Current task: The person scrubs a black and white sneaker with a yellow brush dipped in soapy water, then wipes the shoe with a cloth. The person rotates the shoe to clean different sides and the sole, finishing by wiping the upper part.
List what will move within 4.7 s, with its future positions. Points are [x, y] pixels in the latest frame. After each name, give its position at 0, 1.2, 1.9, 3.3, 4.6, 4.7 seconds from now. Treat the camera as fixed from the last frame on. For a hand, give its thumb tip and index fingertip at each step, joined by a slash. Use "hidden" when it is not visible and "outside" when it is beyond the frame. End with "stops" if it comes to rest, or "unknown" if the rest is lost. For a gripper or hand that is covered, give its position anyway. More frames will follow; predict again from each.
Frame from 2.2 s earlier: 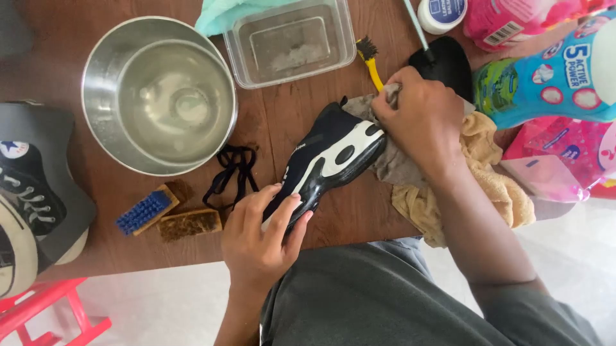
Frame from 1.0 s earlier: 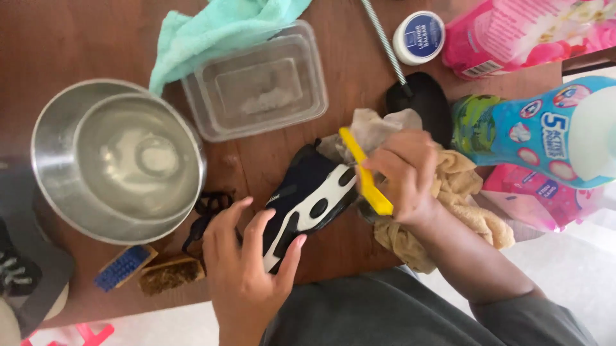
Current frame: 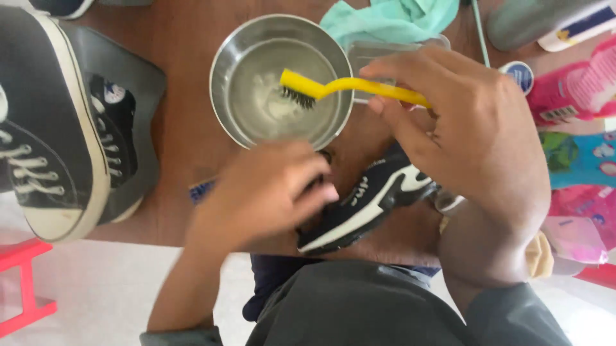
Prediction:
yellow long-handled brush: [354, 86] [325, 102] [347, 83] [439, 69] [446, 74] [447, 73]
left hand: [334, 192]/[321, 179] [277, 112]/[275, 104] [295, 132]/[282, 50] [376, 127]/[377, 96] stops
right hand: [379, 96]/[370, 71] [352, 103]/[344, 95] [366, 74]/[360, 72] [446, 51]/[461, 66] [475, 37]/[492, 50] [476, 36]/[491, 50]

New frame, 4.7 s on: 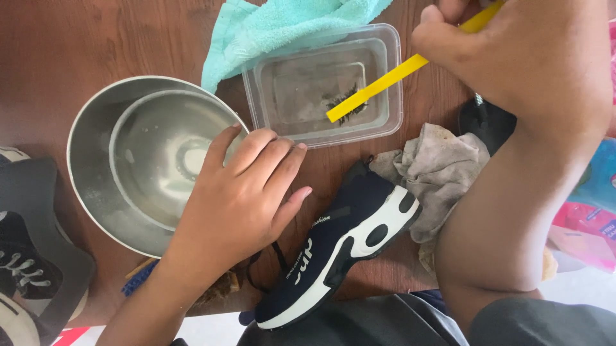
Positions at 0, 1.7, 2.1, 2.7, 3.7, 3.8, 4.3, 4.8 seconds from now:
black and white sneaker: [339, 242] [357, 222] [319, 234] [320, 222] [317, 223] [320, 219] [316, 216] [321, 221]
yellow long-handled brush: [408, 66] hidden hidden [349, 285] [344, 304] [358, 295] outside [333, 324]
left hand: [308, 187]/[296, 149] [324, 292]/[307, 269] [299, 301]/[282, 296] [307, 287]/[290, 285] [303, 286]/[286, 286] [304, 286]/[286, 285] [294, 290]/[285, 287] [295, 290]/[285, 288]

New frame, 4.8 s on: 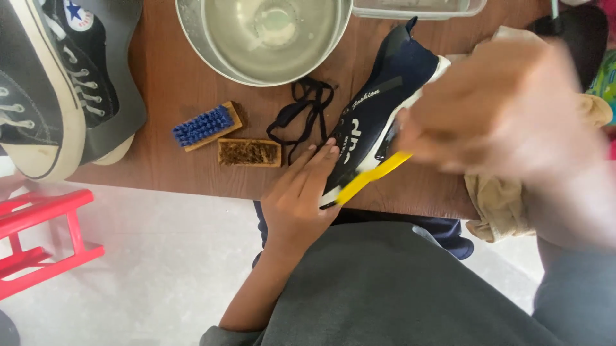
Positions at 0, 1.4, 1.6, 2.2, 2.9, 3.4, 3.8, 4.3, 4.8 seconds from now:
yellow long-handled brush: [390, 164] hidden [430, 104] [463, 62] [446, 94] [520, 48] [514, 54] [498, 75] [435, 135]
left hand: [337, 171]/[335, 151] [362, 172]/[347, 135] [406, 159]/[359, 102] [390, 141]/[367, 92] [394, 150]/[368, 110] [390, 156]/[362, 122] [386, 157]/[381, 128] [386, 164]/[383, 141] [380, 165]/[367, 137]

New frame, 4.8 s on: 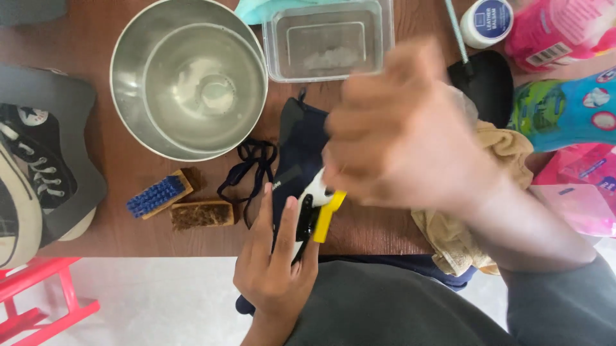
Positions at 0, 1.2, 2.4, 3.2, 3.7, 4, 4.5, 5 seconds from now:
black and white sneaker: [302, 173] [301, 167] [315, 171] stops
yellow long-handled brush: [333, 204] [349, 172] [275, 110] [264, 102] [291, 82] [348, 32] [368, 25] [386, 41]
left hand: [311, 222]/[290, 200] [307, 216]/[267, 197] [296, 215]/[264, 174] [252, 188]/[241, 162] [261, 210]/[249, 182] [287, 189]/[269, 158] [340, 133]/[313, 89] [348, 140]/[314, 94]
right hand: [339, 117]/[379, 155] [387, 84]/[425, 127] [316, 113]/[319, 95] [287, 105]/[292, 106] [319, 90]/[327, 87] [376, 25]/[391, 17] outside/[406, 5] outside/[430, 16]

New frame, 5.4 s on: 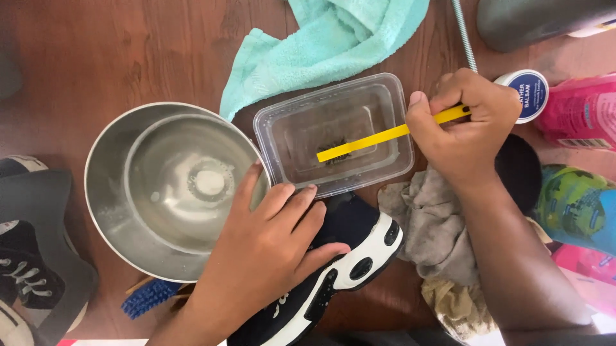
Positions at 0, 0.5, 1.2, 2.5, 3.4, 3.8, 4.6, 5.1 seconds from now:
black and white sneaker: [327, 267] [327, 267] [327, 267] [327, 267] [340, 280] [345, 276] [352, 273] [351, 274]
yellow long-handled brush: [390, 135] [384, 135] [396, 115] [356, 97] [434, 242] [429, 243] [443, 248] [410, 292]
left hand: [351, 247]/[311, 213] [344, 241]/[313, 209] [341, 237]/[308, 213] [341, 257]/[317, 233] [340, 327]/[333, 278] [344, 322]/[340, 272] stops
right hand: [416, 89]/[439, 118] [407, 91]/[430, 118] [431, 57]/[448, 96] [393, 119]/[368, 102] [458, 195]/[486, 227] [458, 197]/[484, 230] [479, 210]/[503, 237] [438, 237]/[453, 251]

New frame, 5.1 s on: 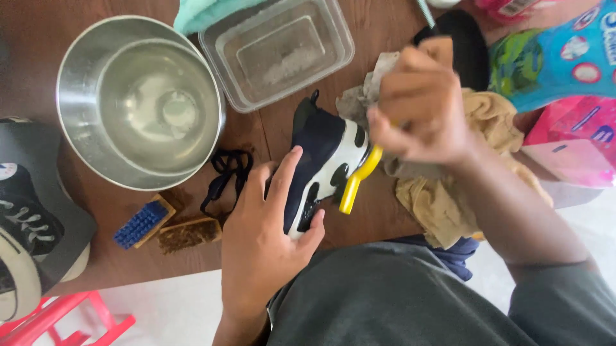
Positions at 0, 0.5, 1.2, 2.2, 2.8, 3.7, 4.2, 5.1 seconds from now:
black and white sneaker: [316, 171] [315, 171] [315, 171] [286, 198] [286, 194] [289, 188] stops
yellow long-handled brush: [368, 168] [385, 101] [388, 103] [336, 193] [315, 237] [284, 270] [276, 286] [322, 234]
left hand: [315, 211]/[296, 152] [316, 214]/[298, 153] [322, 209]/[297, 153] [201, 203]/[281, 160] [199, 189]/[289, 157] [203, 185]/[281, 150] [212, 196]/[287, 154] [212, 194]/[279, 160]
right hand: [376, 97]/[403, 122] [397, 38]/[434, 71] [395, 49]/[426, 80] [348, 141]/[384, 161] [332, 192]/[371, 214] [305, 210]/[326, 256] [286, 232]/[315, 262] [364, 170]/[377, 201]

